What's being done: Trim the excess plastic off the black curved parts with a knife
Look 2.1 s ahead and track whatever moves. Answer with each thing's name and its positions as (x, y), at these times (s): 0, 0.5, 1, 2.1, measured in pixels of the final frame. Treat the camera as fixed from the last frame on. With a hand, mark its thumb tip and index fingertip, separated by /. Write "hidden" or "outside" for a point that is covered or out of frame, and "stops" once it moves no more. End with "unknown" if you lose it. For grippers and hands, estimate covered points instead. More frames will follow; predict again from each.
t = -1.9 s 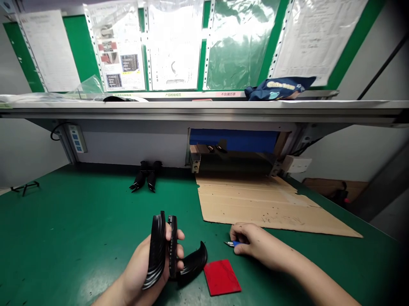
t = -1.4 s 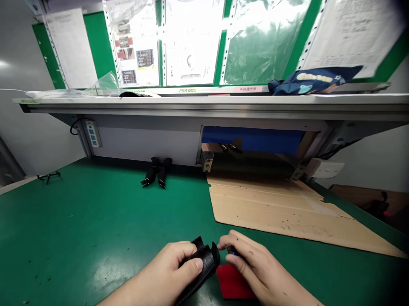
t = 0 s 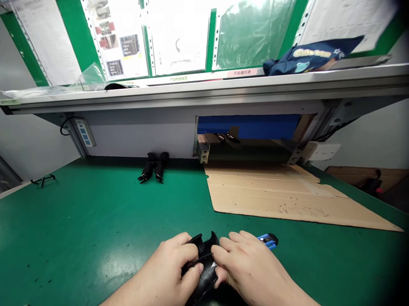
blue utility knife: (265, 241) (255, 231) (266, 232) (262, 239)
bunch of black curved parts: (204, 274) (212, 282) (217, 290) (217, 299)
black curved plastic part: (197, 243) (206, 249) (204, 249) (201, 249)
left hand: (196, 265)/(191, 275) (203, 277)/(191, 279) (207, 293)/(195, 291) outside/(193, 299)
right hand: (208, 263)/(224, 270) (217, 263)/(221, 252) (212, 254)/(219, 247) (215, 250)/(223, 260)

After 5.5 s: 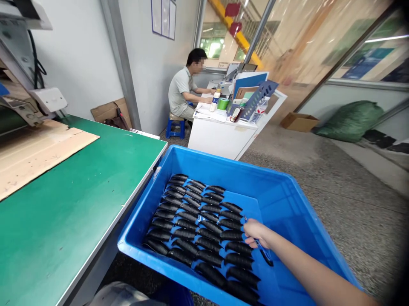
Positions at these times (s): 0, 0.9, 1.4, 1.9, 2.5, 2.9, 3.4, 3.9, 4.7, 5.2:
blue utility knife: (263, 252) (282, 295) (247, 253) outside hidden hidden hidden hidden hidden hidden
right hand: (236, 225)/(239, 227) (249, 291)/(252, 291) (235, 262)/(238, 260) outside unknown

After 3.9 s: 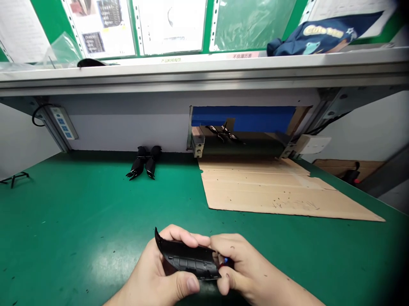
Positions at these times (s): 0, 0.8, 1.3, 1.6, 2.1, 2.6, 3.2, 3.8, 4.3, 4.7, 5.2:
blue utility knife: (227, 260) (261, 233) (226, 260) (216, 253) (224, 249) (209, 252) (212, 250) (250, 247) (247, 246) (248, 245) (254, 251)
black curved plastic part: (187, 258) (184, 255) (187, 260) (169, 232) (184, 245) (147, 224) (145, 228) (144, 230) (145, 230) (143, 230) (143, 235)
black curved plastic part: (187, 265) (187, 265) (187, 265) (187, 265) (196, 257) (175, 233) (178, 236) (178, 235) (180, 236) (178, 234) (178, 240)
left hand: (196, 283)/(192, 247) (197, 274)/(189, 243) (197, 269)/(195, 253) (171, 222)/(174, 221) (213, 287)/(189, 259) (175, 242)/(176, 220) (182, 248)/(175, 221) (183, 250)/(175, 222) (184, 253)/(177, 223) (183, 252)/(175, 223) (183, 257)/(178, 228)
right hand: (222, 283)/(227, 276) (207, 253)/(223, 262) (205, 273)/(231, 272) (211, 262)/(206, 250) (213, 245)/(210, 259) (191, 268)/(198, 248) (205, 272)/(202, 248) (198, 263)/(202, 249) (196, 267)/(199, 245) (202, 271)/(203, 248) (201, 268)/(210, 263)

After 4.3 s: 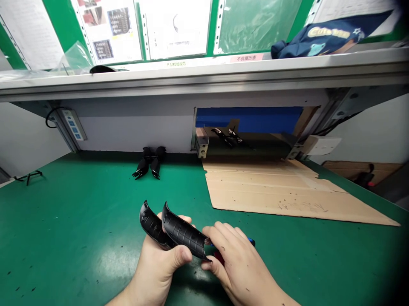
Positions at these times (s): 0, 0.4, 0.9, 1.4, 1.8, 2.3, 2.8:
blue utility knife: (251, 243) (252, 242) (257, 248) (256, 251) (235, 270) (231, 257) (237, 282)
black curved plastic part: (153, 225) (151, 225) (150, 229) (151, 232) (153, 235) (158, 232) (161, 230)
black curved plastic part: (185, 233) (183, 232) (183, 237) (184, 240) (187, 244) (190, 241) (191, 239)
left hand: (189, 247)/(182, 220) (189, 246)/(180, 220) (189, 250)/(183, 224) (188, 256)/(181, 227) (194, 263)/(185, 230) (198, 262)/(190, 228) (193, 251)/(191, 226)
right hand: (201, 262)/(204, 242) (206, 264)/(207, 245) (205, 262)/(215, 259) (209, 268)/(216, 269) (229, 289)/(233, 283) (206, 273)/(205, 263) (208, 265)/(211, 268)

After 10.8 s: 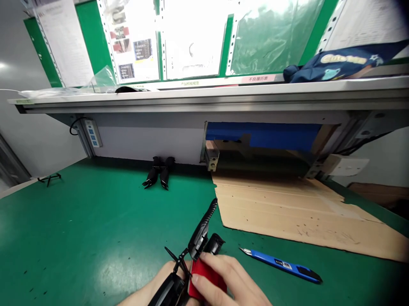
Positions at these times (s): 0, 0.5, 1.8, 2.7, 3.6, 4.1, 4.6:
red square cloth: (206, 281) (231, 247) hidden outside stops
black sprue with curved parts attached: (187, 259) (186, 261) (209, 299) (208, 298) (209, 251) (208, 263) (210, 290)
left hand: (199, 254)/(192, 294) (197, 250)/(208, 287) outside/(204, 300) (202, 272)/(192, 285) (195, 243)/(186, 260) (189, 236)/(179, 254) (200, 260)/(191, 283)
right hand: (216, 281)/(201, 261) (230, 254)/(219, 229) (222, 293)/(223, 295) (230, 272)/(228, 271) (233, 273)/(218, 252) (237, 255)/(227, 229) (237, 286)/(238, 294)

